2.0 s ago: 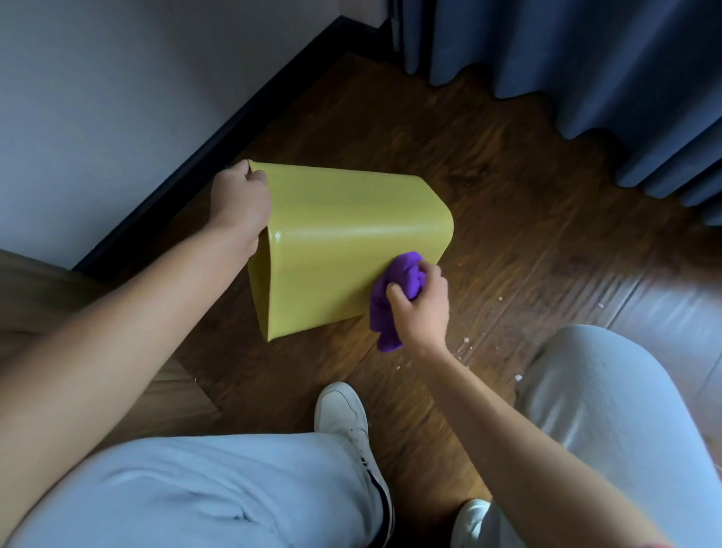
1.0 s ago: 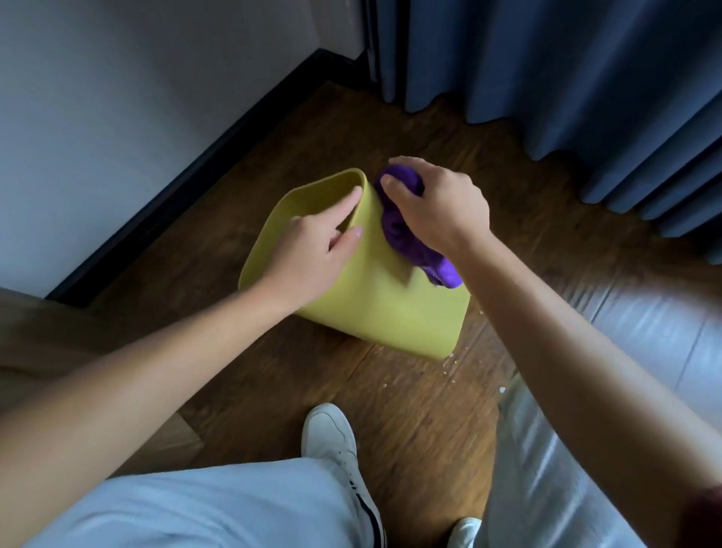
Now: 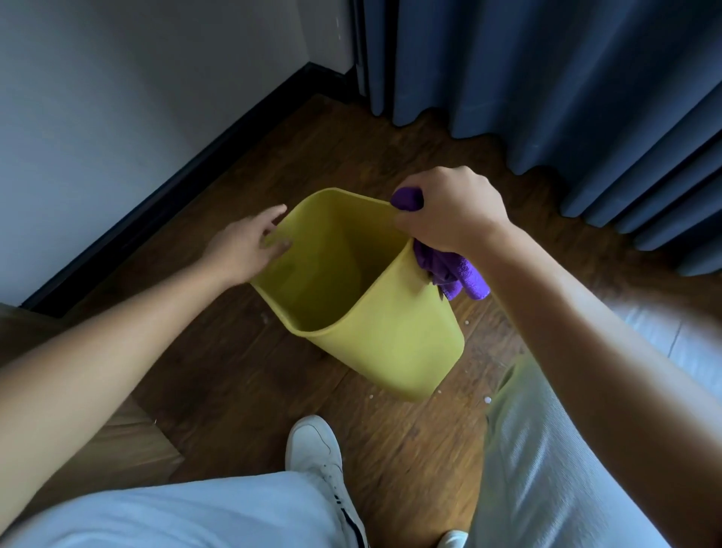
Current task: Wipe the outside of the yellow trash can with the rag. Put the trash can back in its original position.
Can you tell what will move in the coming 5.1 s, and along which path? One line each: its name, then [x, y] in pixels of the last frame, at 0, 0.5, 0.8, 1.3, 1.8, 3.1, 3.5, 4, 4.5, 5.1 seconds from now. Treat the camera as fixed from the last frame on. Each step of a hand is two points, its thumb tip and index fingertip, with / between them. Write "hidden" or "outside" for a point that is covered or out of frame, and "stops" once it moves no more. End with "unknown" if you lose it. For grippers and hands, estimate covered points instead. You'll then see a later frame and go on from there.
yellow trash can: [361, 294] [368, 286] [374, 271] [391, 266] [363, 259] [240, 244] [235, 218] stops
purple rag: [443, 253] [468, 242] [479, 292] [509, 290] [482, 279] [298, 165] [324, 184] [328, 192] [386, 239] [462, 247]
left hand: [291, 238]/[285, 204] [290, 228]/[298, 200] [294, 225]/[298, 196] [312, 200]/[315, 177] [276, 202]/[275, 166] [154, 274]/[135, 255] [140, 259]/[129, 251] [242, 183]/[271, 209] [378, 200]/[376, 198] [452, 219]/[465, 214]
right hand: [401, 206]/[397, 195] [441, 182]/[445, 160] [455, 215]/[474, 189] [480, 237]/[488, 200] [461, 232]/[461, 196] [300, 172]/[284, 150] [299, 149]/[300, 132] [341, 127]/[316, 126] [409, 198]/[382, 203] [479, 227]/[463, 219]

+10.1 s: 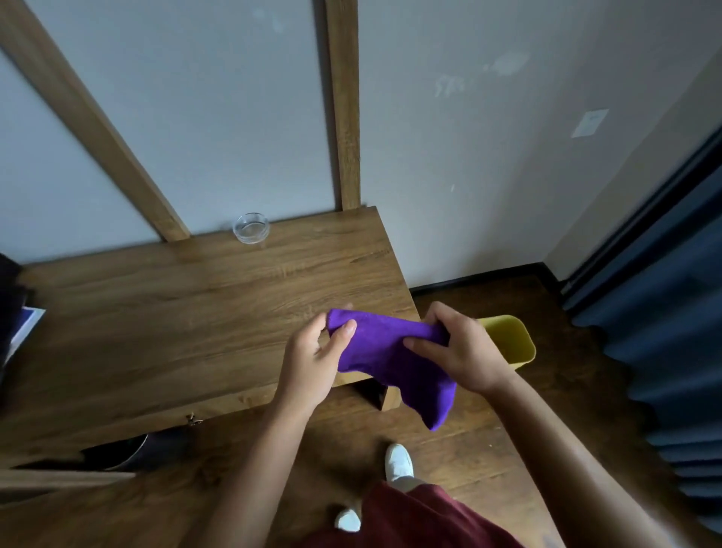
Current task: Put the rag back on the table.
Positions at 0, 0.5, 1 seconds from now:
purple rag: [395, 357] [367, 334] [350, 317]
left hand: [353, 325]/[358, 323] [332, 325]/[319, 321] [317, 300]/[312, 294]
right hand: [407, 344]/[430, 339] [389, 324]/[389, 317] [368, 296]/[369, 292]

